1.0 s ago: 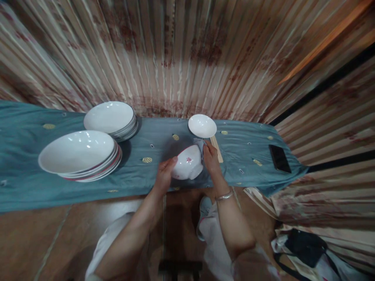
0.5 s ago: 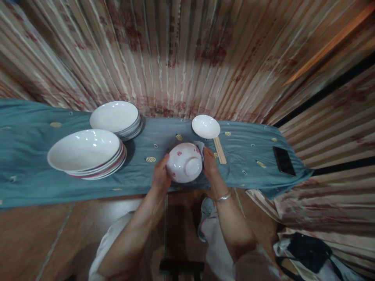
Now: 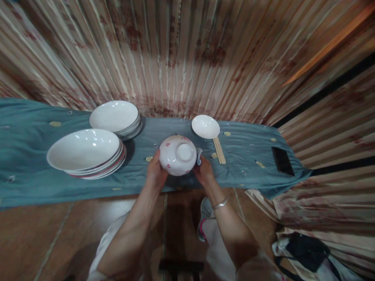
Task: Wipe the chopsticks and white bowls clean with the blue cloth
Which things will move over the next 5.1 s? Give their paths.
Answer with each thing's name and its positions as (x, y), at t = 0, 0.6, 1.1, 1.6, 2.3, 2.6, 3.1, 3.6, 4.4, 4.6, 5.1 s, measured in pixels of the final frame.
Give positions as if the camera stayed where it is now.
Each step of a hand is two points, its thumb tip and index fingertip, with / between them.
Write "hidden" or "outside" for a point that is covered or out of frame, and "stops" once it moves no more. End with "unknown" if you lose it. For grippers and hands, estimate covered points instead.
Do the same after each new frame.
red-rimmed white bowl: (178, 155) (171, 153) (182, 152) (184, 155) (185, 158) (190, 160) (189, 161) (187, 161) (191, 162) stops
blue cloth: (199, 156) (180, 172) (179, 175) (190, 170) (206, 163) (212, 156) (205, 157) (196, 152) (181, 154) (179, 157) (185, 175)
left hand: (160, 149)/(166, 145) (157, 144)/(163, 145) (177, 155)/(180, 161) (190, 167)/(191, 171) (192, 175)/(197, 170) (196, 179)/(202, 170) (178, 166)/(170, 155) (179, 168)/(176, 158) (178, 169)/(176, 157) (177, 168)/(177, 158) (176, 166)/(177, 158)
right hand: (197, 154)/(196, 156) (177, 170)/(175, 167) (172, 173)/(171, 174) (176, 174)/(177, 177) (209, 159)/(208, 164) (217, 155)/(212, 157) (208, 158)/(206, 150) (198, 152)/(191, 147) (181, 157)/(172, 149) (179, 160)/(170, 154) (186, 178)/(177, 180)

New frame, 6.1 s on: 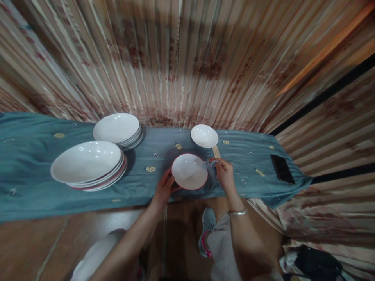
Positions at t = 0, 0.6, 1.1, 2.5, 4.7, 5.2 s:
red-rimmed white bowl: (190, 172) (189, 171) (203, 143) (206, 134) stops
left hand: (177, 175)/(176, 168) (175, 176)/(173, 173) (193, 150)/(187, 144) (193, 136)/(194, 131) (63, 173)/(51, 166) (65, 173)/(52, 166)
right hand: (215, 164)/(209, 163) (203, 174)/(201, 177) (217, 151)/(214, 148) (215, 145)/(213, 143) (122, 166)/(115, 154) (122, 166)/(117, 153)

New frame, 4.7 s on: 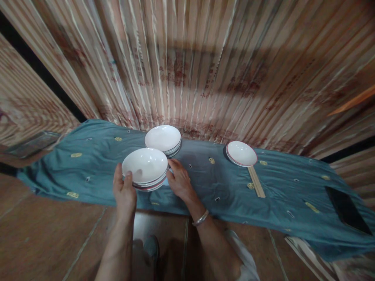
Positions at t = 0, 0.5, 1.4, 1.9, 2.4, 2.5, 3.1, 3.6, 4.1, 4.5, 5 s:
blue cloth: (243, 180) (243, 180) (243, 180) (223, 195) (207, 177) (208, 176) (208, 177) (205, 174) (200, 173) (207, 163) (221, 168)
plain white bowl: (145, 165) (145, 165) (211, 172) (216, 176) stops
left hand: (130, 170)/(120, 163) (131, 171)/(121, 163) (198, 174)/(188, 161) (207, 179)/(200, 167) (207, 180)/(199, 169) (207, 180)/(200, 169) (209, 182)/(205, 171) stops
right hand: (169, 171)/(163, 160) (169, 171)/(165, 159) (235, 188)/(230, 173) (238, 189)/(232, 179) (214, 175)/(210, 167) (212, 175)/(211, 164) (216, 178)/(216, 171) (212, 175)/(211, 166) (206, 178)/(199, 174) (209, 172)/(203, 164) (224, 174)/(220, 172)

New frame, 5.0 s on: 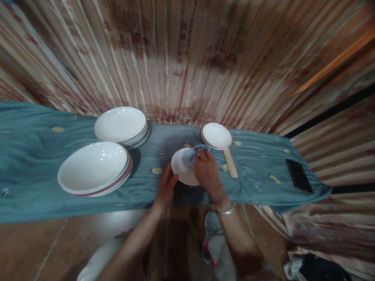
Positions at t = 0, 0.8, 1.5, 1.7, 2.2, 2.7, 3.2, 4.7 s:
blue cloth: (197, 154) (182, 178) (183, 160) (187, 159) (190, 171) (180, 173) (179, 152) (206, 169)
left hand: (179, 173)/(176, 161) (175, 170)/(175, 160) (173, 169)/(175, 160) (173, 168)/(175, 160) (173, 168)/(176, 160) (173, 168)/(175, 160) (175, 170)/(175, 161) (179, 170)/(176, 160)
right hand: (197, 161)/(193, 160) (185, 175)/(186, 185) (180, 169)/(177, 168) (183, 168)/(183, 169) (185, 170)/(190, 178) (182, 171)/(177, 178) (174, 164)/(172, 155) (205, 173)/(208, 179)

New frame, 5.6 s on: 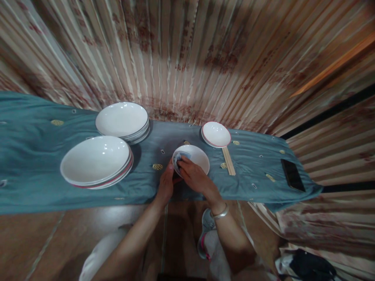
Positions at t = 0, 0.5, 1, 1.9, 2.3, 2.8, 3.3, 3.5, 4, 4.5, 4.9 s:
blue cloth: (180, 160) (187, 157) (186, 169) (184, 155) (193, 152) (205, 158) (198, 175) (191, 176) (175, 168) (179, 148) (192, 144)
left hand: (171, 164)/(176, 158) (173, 163)/(176, 157) (173, 164)/(177, 156) (173, 164)/(176, 157) (173, 164)/(177, 157) (179, 165)/(178, 156) (179, 166)/(178, 156) (178, 166)/(177, 157) (170, 163)/(176, 160) stops
right hand: (181, 169)/(174, 164) (187, 164)/(185, 164) (187, 168)/(188, 175) (182, 164)/(180, 158) (189, 162)/(187, 157) (203, 162)/(203, 166) (199, 172)/(201, 180) (194, 174)/(195, 183) (180, 169)/(173, 173) (178, 158)/(174, 151) (190, 154)/(187, 146)

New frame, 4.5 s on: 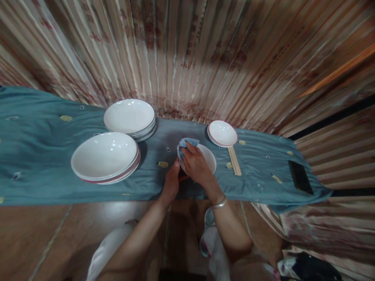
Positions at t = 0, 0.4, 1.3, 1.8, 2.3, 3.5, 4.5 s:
blue cloth: (186, 146) (198, 142) (212, 163) (220, 164) (226, 159) (234, 165) (234, 160)
left hand: (178, 161)/(184, 157) (179, 162)/(183, 155) (188, 167)/(184, 155) (195, 175)/(196, 160) (208, 181)/(211, 173) unknown
right hand: (185, 156)/(180, 149) (196, 153)/(193, 145) (215, 166)/(213, 167) (223, 164)/(216, 160) (232, 158)/(227, 151) (240, 163)/(234, 157) (240, 154)/(230, 155)

